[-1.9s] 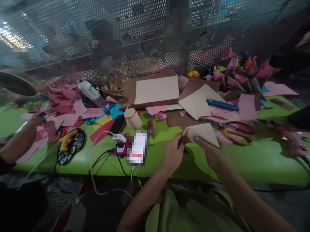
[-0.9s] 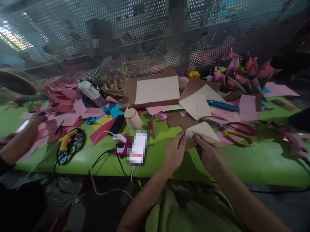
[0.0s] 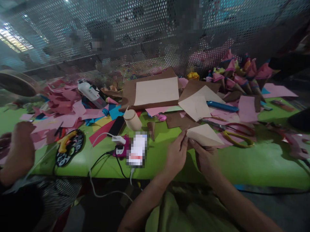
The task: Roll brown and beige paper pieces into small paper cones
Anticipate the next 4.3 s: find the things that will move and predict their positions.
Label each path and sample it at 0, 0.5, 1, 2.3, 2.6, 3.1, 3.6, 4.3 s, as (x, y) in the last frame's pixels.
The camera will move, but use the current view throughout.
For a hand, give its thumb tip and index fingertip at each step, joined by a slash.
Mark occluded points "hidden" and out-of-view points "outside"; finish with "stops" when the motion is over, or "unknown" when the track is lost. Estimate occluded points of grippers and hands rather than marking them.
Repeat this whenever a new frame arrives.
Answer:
folded beige paper piece: (204, 135) (204, 134) (205, 135) (203, 134) (193, 131) (186, 129) (189, 129) (191, 130)
left hand: (187, 137)/(191, 127) (186, 136)/(190, 128) (187, 137)/(193, 131) (187, 136)/(191, 134) (180, 131)/(184, 135) (176, 128)/(179, 132) (178, 129)/(180, 133) (183, 132)/(183, 135)
right hand: (189, 140)/(190, 134) (190, 140)/(190, 135) (192, 139)/(194, 132) (190, 138)/(192, 134) (193, 138)/(194, 136) (187, 141)/(188, 143) (184, 142)/(186, 143) (183, 144)/(185, 141)

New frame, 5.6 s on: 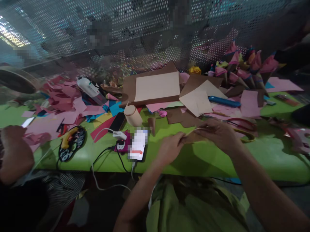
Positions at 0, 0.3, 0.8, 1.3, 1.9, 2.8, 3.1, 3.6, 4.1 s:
folded beige paper piece: (195, 135) (197, 134) (198, 135) (195, 134) (193, 128) (191, 127) (194, 127) (193, 117) (193, 122)
left hand: (184, 138)/(184, 143) (178, 137)/(180, 138) (180, 134)/(182, 140) (186, 134)/(191, 131) (184, 129)/(188, 129) (185, 119)/(183, 118) (186, 132)/(186, 125) (185, 119)/(186, 119) (182, 117)/(181, 119)
right hand: (194, 129)/(196, 129) (200, 126)/(203, 127) (200, 127)/(203, 129) (194, 129)/(196, 123) (195, 130)/(193, 124) (194, 112)/(191, 111) (197, 111)/(194, 110) (200, 108)/(195, 106) (193, 118)/(190, 114)

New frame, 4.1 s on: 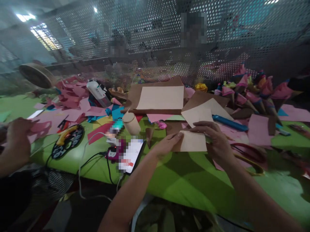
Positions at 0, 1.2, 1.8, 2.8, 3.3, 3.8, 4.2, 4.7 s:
left hand: (181, 133)/(181, 134) (184, 132)/(187, 131) (182, 131)/(186, 126) (185, 139)/(190, 137) (183, 138)/(189, 136) (182, 139)/(188, 139) (184, 139)/(187, 139) (181, 135)/(185, 136)
right hand: (192, 136)/(190, 132) (195, 137)/(187, 132) (188, 145)/(183, 130) (186, 138)/(185, 136) (189, 136)/(186, 135) (189, 136)/(186, 136) (189, 136)/(187, 138) (191, 135)/(190, 133)

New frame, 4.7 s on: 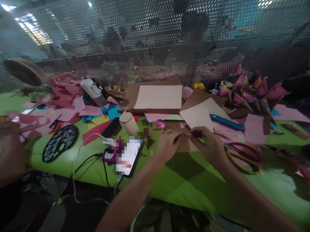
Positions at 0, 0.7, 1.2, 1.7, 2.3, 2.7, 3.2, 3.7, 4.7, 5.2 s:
folded beige paper piece: (187, 142) (180, 139) (181, 139) (185, 143) (183, 143) (182, 141) (186, 141) (187, 144) (188, 141) (187, 140)
left hand: (180, 135)/(183, 136) (177, 128)/(175, 133) (177, 128)/(179, 127) (180, 129)/(179, 134) (179, 130)/(176, 135) (178, 131)/(177, 130) (178, 134)/(183, 132) (183, 136)/(190, 133) (188, 136)/(184, 140) (185, 135)/(182, 135)
right hand: (190, 135)/(189, 133) (193, 132)/(195, 130) (195, 133)/(195, 132) (197, 132)/(197, 131) (195, 135)/(198, 133) (195, 134)/(197, 132) (195, 129)/(194, 135) (191, 133)/(193, 136) (186, 139)/(187, 137) (185, 137)/(186, 137)

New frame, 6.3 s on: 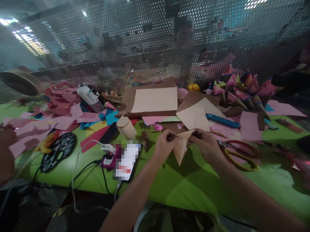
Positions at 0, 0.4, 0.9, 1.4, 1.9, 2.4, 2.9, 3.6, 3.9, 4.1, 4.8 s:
folded beige paper piece: (181, 144) (180, 144) (181, 145) (180, 144) (180, 141) (181, 139) (186, 143) (190, 141) (192, 137) (192, 137) (187, 141)
left hand: (182, 137)/(175, 139) (179, 137)/(175, 139) (182, 139)/(179, 138) (182, 140)/(179, 131) (179, 136)/(176, 137) (182, 141)/(179, 141) (181, 145)/(176, 148) (177, 137)/(177, 141) (172, 131)/(173, 135) (175, 133)/(174, 133) (182, 141)/(182, 143)
right hand: (185, 136)/(188, 137) (191, 132)/(187, 134) (187, 132)/(189, 136) (188, 132)/(192, 138) (190, 130)/(193, 136) (184, 136)/(185, 138) (182, 138)/(184, 140) (189, 131)/(192, 133) (195, 128)/(196, 130) (196, 127)/(197, 129) (187, 133)/(189, 136)

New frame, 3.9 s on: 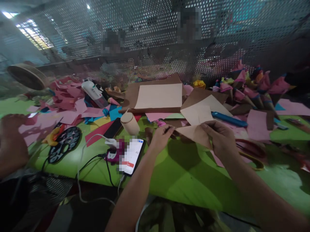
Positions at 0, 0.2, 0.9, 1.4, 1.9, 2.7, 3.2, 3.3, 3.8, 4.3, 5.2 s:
folded beige paper piece: (196, 134) (196, 134) (191, 138) (183, 136) (181, 135) (181, 135) (187, 140) (188, 140) (191, 137) (191, 136) (181, 134)
left hand: (176, 128)/(177, 132) (179, 129)/(178, 130) (186, 138)/(185, 140) (182, 132)/(183, 133) (178, 128)/(178, 130) (182, 134)/(181, 133) (182, 138)/(182, 141) (180, 136)/(181, 138) (177, 131)/(176, 133) (178, 128)/(176, 129) (184, 131)/(182, 133)
right hand: (200, 125)/(201, 127) (201, 124)/(202, 126) (191, 130)/(193, 133) (187, 135)/(189, 137) (188, 133)/(190, 136) (186, 136)/(189, 139) (188, 134)/(190, 136) (189, 133)/(191, 135) (194, 130)/(197, 130) (195, 129)/(198, 130) (190, 133)/(193, 133)

